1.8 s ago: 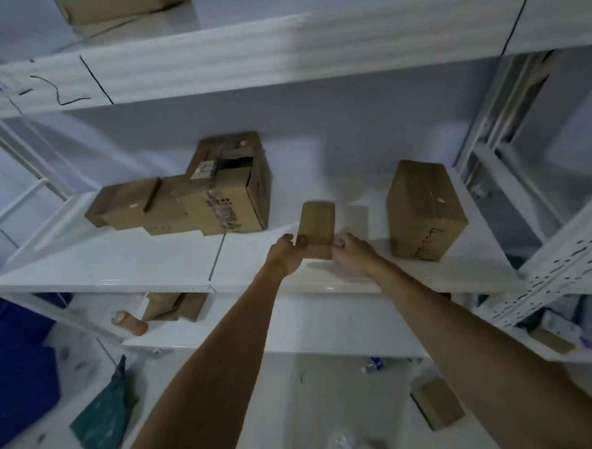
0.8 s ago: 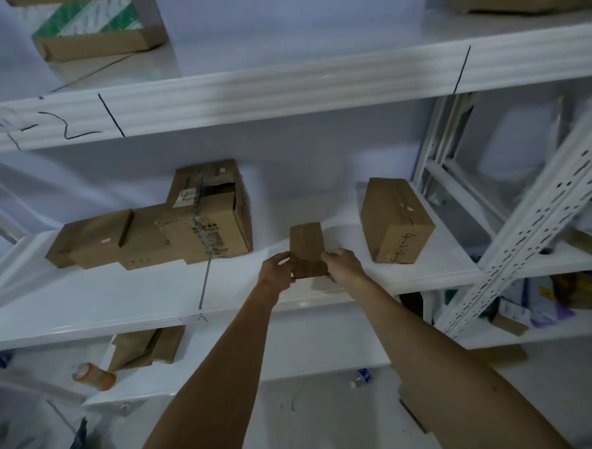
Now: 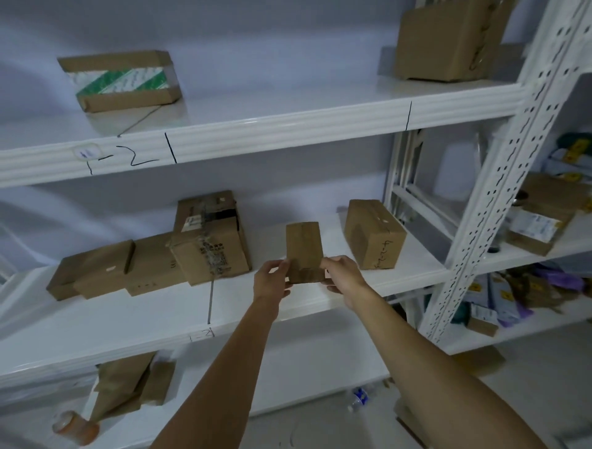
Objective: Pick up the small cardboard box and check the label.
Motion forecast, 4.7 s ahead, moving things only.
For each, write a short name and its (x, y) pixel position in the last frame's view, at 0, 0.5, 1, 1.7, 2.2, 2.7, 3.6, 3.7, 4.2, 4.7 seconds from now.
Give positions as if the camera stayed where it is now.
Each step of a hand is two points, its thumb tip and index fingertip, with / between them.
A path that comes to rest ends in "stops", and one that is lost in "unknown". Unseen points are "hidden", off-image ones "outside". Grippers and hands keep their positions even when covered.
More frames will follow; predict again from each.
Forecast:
small cardboard box: (304, 252) (315, 231) (328, 231) (329, 226) (318, 225) (318, 229) (317, 229) (318, 230) (323, 230) (324, 233)
left hand: (287, 260)/(287, 263) (309, 248)/(297, 247) (323, 255)/(310, 244) (345, 239)/(313, 224) (309, 240)/(318, 236) (298, 245)/(309, 240) (311, 255)/(307, 244) (311, 257)/(307, 246) (334, 261)/(305, 248) (335, 259)/(309, 249)
right hand: (321, 262)/(318, 269) (337, 255)/(335, 246) (338, 254)/(332, 245) (322, 254)/(338, 230) (340, 241)/(331, 236) (328, 246)/(330, 241) (329, 252)/(330, 236) (330, 253)/(331, 237) (343, 254)/(327, 247) (341, 256)/(327, 249)

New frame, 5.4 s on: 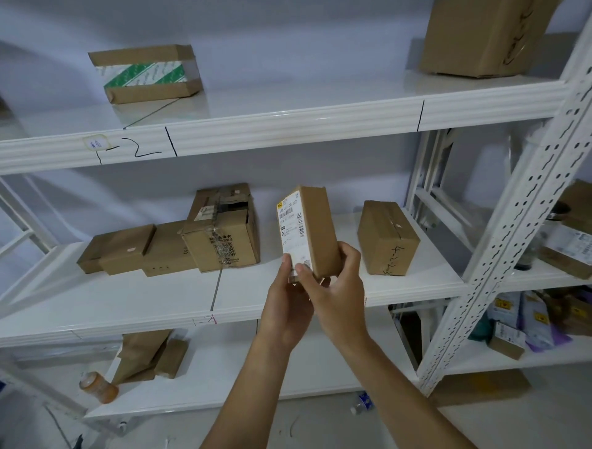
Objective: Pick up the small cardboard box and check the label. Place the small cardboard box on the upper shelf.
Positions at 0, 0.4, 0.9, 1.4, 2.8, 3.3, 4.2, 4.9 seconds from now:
small cardboard box: (308, 232) (312, 232) (321, 234) (323, 231) (327, 236) (326, 228) (152, 203) outside
left hand: (291, 256)/(309, 254) (295, 255)/(309, 252) (309, 265)/(313, 254) (308, 263)/(311, 252) (300, 262)/(309, 256) (303, 247)/(304, 226) (99, 234)/(117, 209) outside
right hand: (298, 264)/(330, 243) (303, 266)/(335, 242) (328, 267)/(339, 248) (345, 251)/(339, 245) (352, 252)/(344, 236) (345, 244)/(345, 218) (163, 231)/(177, 204) outside

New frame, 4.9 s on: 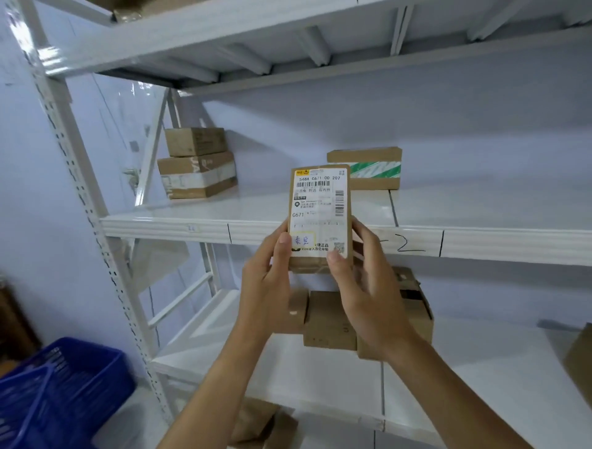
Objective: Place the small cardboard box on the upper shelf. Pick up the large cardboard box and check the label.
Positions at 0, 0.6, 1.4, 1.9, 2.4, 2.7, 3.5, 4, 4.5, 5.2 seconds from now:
small cardboard box: (320, 218) (255, 176) (193, 175) (212, 194) (213, 193) (216, 194) (216, 194) hidden hidden hidden
large cardboard box with handwritten numbers: (581, 359) (581, 359) (581, 359) (581, 359) (581, 359) (581, 359) (581, 359) (581, 359) (581, 359) outside
left hand: (281, 234)/(293, 217) (227, 186)/(247, 173) (173, 177)/(183, 171) (191, 184)/(199, 193) (186, 179)/(200, 180) (179, 180)/(191, 177) (342, 241)/(358, 244) (507, 342)/(532, 354) (544, 363)/(558, 371) outside
right hand: (330, 252)/(345, 215) (253, 196)/(265, 171) (190, 184)/(210, 169) (209, 186)/(231, 192) (214, 188)/(233, 198) (224, 181)/(246, 180) (402, 246)/(395, 254) outside/(577, 379) outside outside

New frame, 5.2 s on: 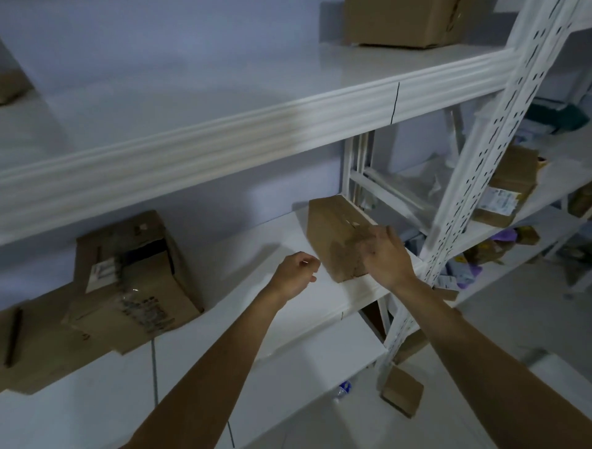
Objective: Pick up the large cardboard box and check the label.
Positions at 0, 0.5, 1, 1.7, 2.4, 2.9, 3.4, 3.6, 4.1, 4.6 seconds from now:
large cardboard box with handwritten numbers: (340, 237) (348, 236) (338, 246) (295, 274) (296, 271) (295, 248) (305, 243) (303, 246) (310, 260) (307, 261)
left hand: (316, 262)/(319, 266) (343, 249)/(342, 252) (322, 257)/(323, 261) (284, 282)/(272, 286) (291, 285)/(282, 286) (290, 278)/(280, 270) (293, 285)/(282, 274) (286, 290)/(278, 276) (281, 290)/(285, 290) (298, 296)/(294, 296)
right hand: (365, 246)/(367, 236) (355, 239)/(368, 231) (353, 241)/(354, 240) (312, 265)/(314, 271) (321, 268)/(312, 274) (327, 255)/(311, 268) (342, 260)/(325, 265) (345, 264)/(325, 267) (336, 279)/(326, 279) (344, 296)/(331, 270)

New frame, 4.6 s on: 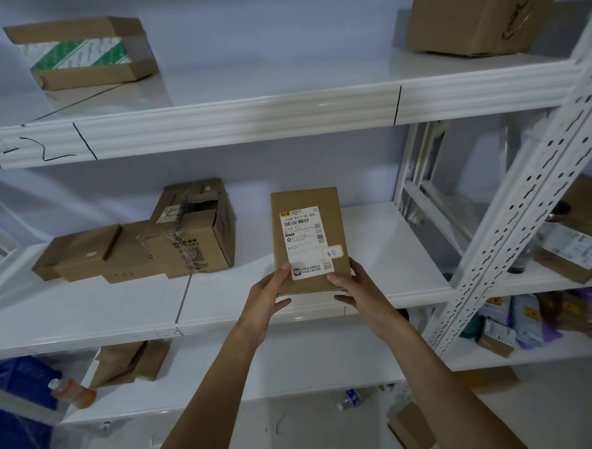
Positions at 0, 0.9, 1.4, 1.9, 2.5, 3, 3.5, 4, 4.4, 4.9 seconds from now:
large cardboard box with handwritten numbers: (310, 241) (324, 246) (327, 253) (299, 249) (298, 249) (312, 247) (309, 249) (310, 250) (316, 250) (304, 244)
left hand: (289, 264)/(292, 269) (314, 278)/(290, 266) (342, 289)/(297, 271) (276, 282)/(288, 275) (279, 281)/(289, 274) (290, 279)/(291, 271) (279, 293)/(275, 276) (279, 297)/(275, 276) (284, 297)/(279, 276) (275, 289)/(268, 268)
right hand: (326, 276)/(333, 258) (352, 259)/(337, 259) (369, 261)/(343, 258) (319, 266)/(326, 255) (326, 269)/(334, 253) (346, 262)/(342, 258) (351, 274)/(341, 263) (353, 278)/(343, 265) (358, 280)/(347, 267) (347, 267)/(332, 253)

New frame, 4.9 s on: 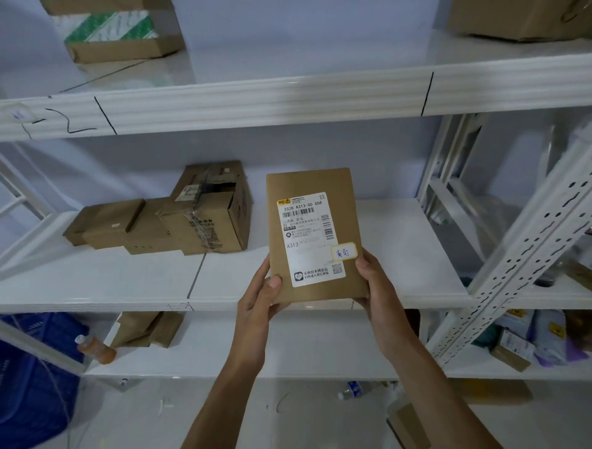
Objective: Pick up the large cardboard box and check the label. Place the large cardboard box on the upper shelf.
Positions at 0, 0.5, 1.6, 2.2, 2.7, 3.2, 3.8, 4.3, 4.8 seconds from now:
large cardboard box with handwritten numbers: (314, 235) (266, 234) (71, 273) outside outside outside outside (5, 31) outside
left hand: (280, 278)/(276, 255) (225, 269)/(235, 257) outside/(62, 278) outside outside outside outside outside outside
right hand: (355, 262)/(343, 246) (307, 250)/(295, 244) (95, 315)/(123, 277) outside outside outside outside (38, 27)/outside (49, 37)/outside

